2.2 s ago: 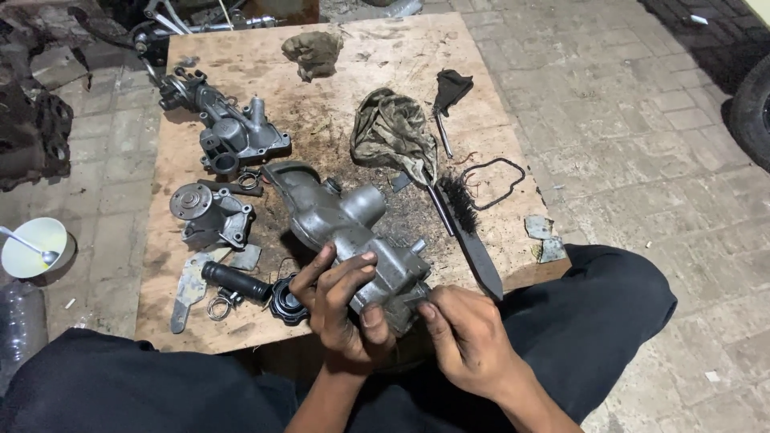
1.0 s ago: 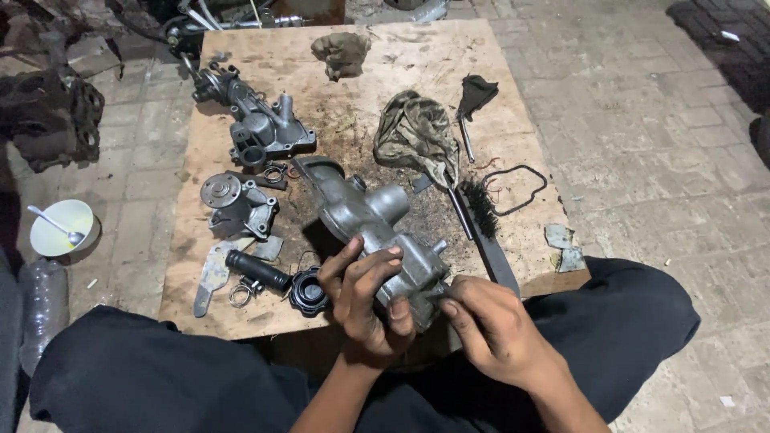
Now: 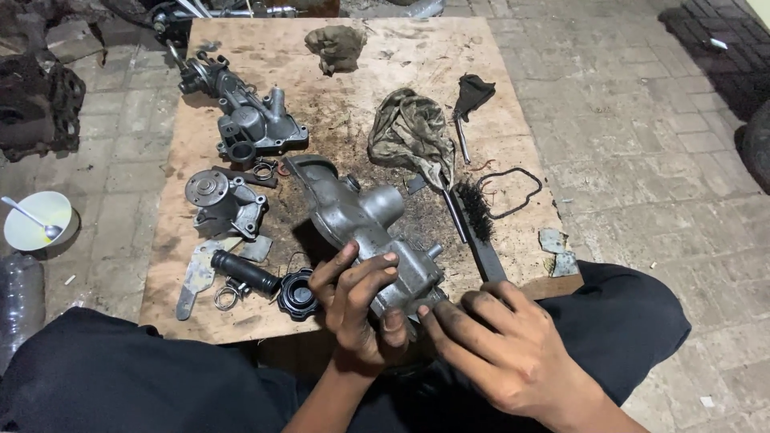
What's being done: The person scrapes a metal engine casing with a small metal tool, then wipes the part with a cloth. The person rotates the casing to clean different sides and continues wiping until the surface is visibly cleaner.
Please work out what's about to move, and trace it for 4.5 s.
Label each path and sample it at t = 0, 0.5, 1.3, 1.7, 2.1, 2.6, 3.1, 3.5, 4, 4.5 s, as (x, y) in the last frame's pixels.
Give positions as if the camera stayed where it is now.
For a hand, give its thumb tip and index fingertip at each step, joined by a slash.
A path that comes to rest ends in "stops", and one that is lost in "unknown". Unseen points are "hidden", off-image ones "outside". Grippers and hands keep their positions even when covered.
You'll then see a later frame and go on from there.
right hand: (431, 333)/(423, 316) (435, 330)/(426, 310) (439, 327)/(428, 305) (440, 328)/(428, 307) (441, 328)/(429, 307) (444, 331)/(433, 312) (449, 337)/(441, 320) (448, 334)/(439, 318) (442, 331)/(435, 312) (439, 323)/(428, 297)

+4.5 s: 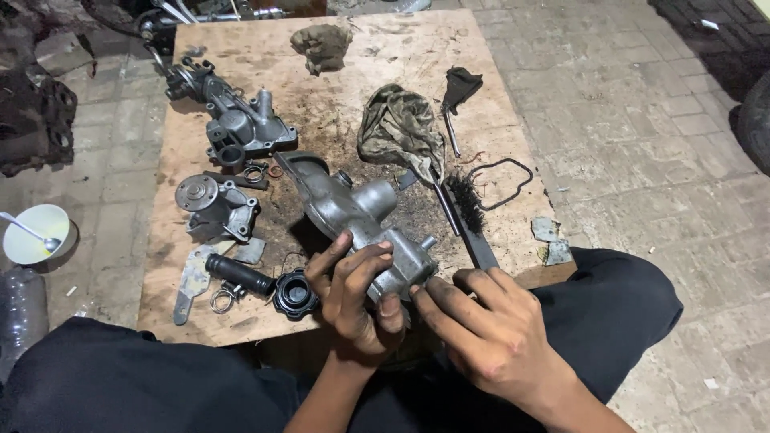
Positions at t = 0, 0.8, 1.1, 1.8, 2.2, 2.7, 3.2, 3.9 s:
left hand: (391, 289)/(390, 258) (387, 300)/(392, 255) (388, 296)/(396, 253) (395, 297)/(393, 256) (395, 297)/(395, 256) (395, 298)/(394, 259) (388, 303)/(388, 269) (384, 306)/(386, 272)
right hand: (430, 317)/(418, 292) (435, 315)/(421, 290) (439, 326)/(423, 301) (442, 347)/(426, 310) (433, 338)/(426, 319) (450, 350)/(434, 319) (433, 332)/(437, 322) (429, 335)/(426, 320)

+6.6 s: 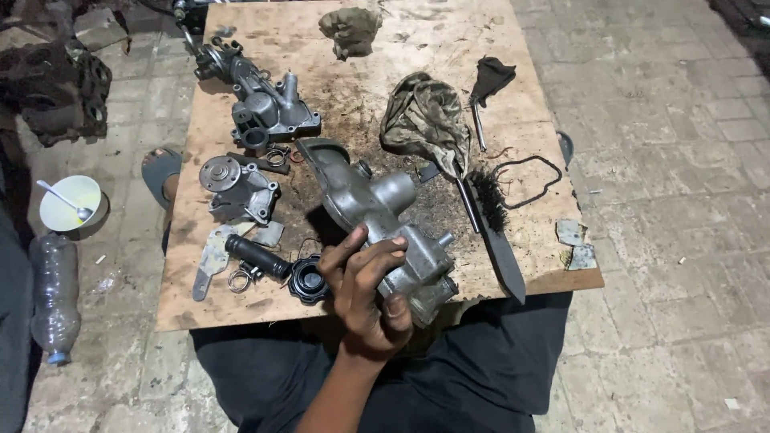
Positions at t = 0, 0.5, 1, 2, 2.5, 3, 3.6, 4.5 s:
large grey metal engine casing: (378, 227) (381, 229) (397, 206) (405, 223) stops
left hand: (401, 301)/(406, 261) (400, 299)/(402, 266) (430, 262)/(427, 229) (423, 284)/(426, 254) stops

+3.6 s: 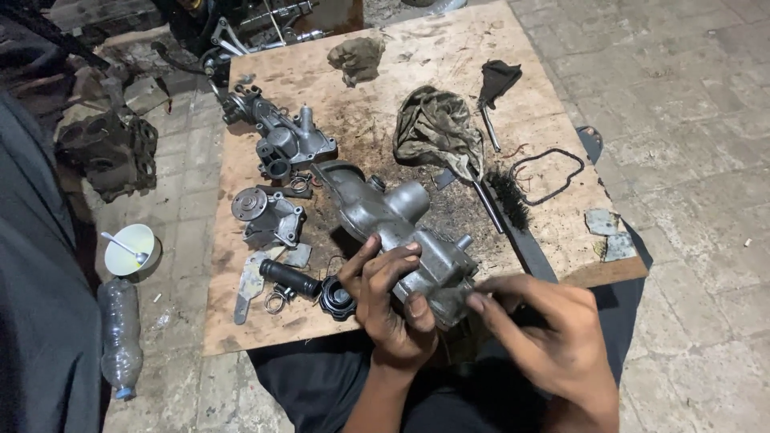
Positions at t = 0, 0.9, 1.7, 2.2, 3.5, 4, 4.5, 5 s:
small metal scraper blade: (469, 287) (465, 284) (467, 305) (458, 305) (460, 305) (472, 301) (457, 321) (459, 312)
right hand: (475, 308)/(475, 288) (469, 311)/(472, 293) (469, 317)/(476, 302) (466, 321)/(471, 305) (465, 327)/(471, 314) (474, 322)/(478, 301) (464, 338)/(466, 319) (475, 319)/(459, 304)

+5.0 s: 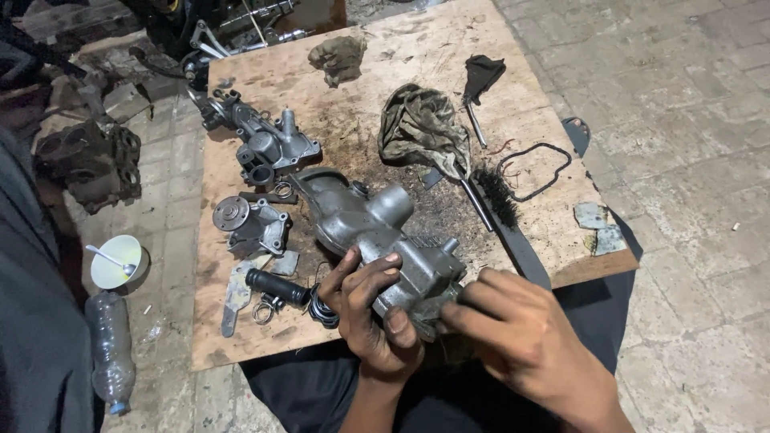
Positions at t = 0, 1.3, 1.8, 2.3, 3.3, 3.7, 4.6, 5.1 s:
large grey metal engine casing: (375, 244) (375, 245) (375, 246) (374, 247) (367, 250) stops
small metal scraper blade: (444, 315) (448, 292) (447, 291) (445, 293) hidden hidden hidden hidden
left hand: (395, 306)/(398, 278) (393, 309)/(397, 280) (395, 308)/(400, 279) (392, 310)/(396, 281) (382, 324)/(375, 276) (383, 318)/(372, 270) stops
right hand: (461, 321)/(444, 307) (467, 311)/(456, 295) (454, 305)/(448, 298) (456, 313)/(449, 296) (425, 300)/(431, 294) (414, 306)/(434, 316) (416, 306)/(432, 316) (418, 305)/(436, 311)

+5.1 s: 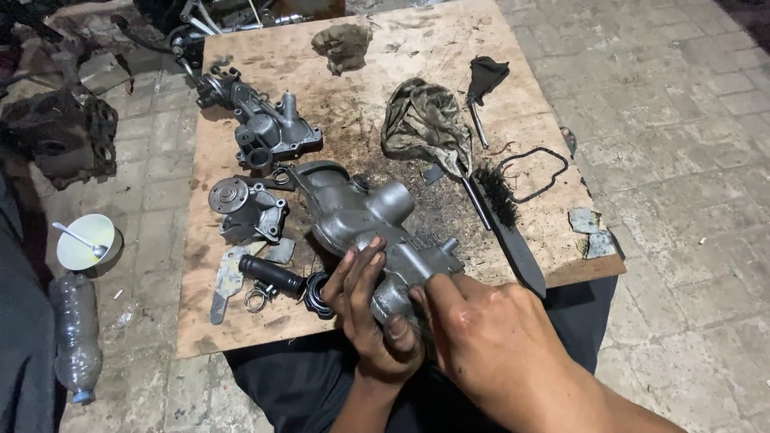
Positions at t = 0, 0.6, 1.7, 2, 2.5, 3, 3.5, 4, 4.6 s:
small metal scraper blade: hidden hidden hidden hidden hidden (405, 265) (421, 290) (472, 235) (466, 235)
right hand: (424, 299)/(442, 306) (427, 299)/(442, 307) (433, 309)/(438, 295) (431, 305)/(432, 293) (438, 309)/(442, 302) (436, 277)/(453, 272) (455, 294)/(469, 295) (483, 229)/(502, 240) (439, 132)/(437, 127)

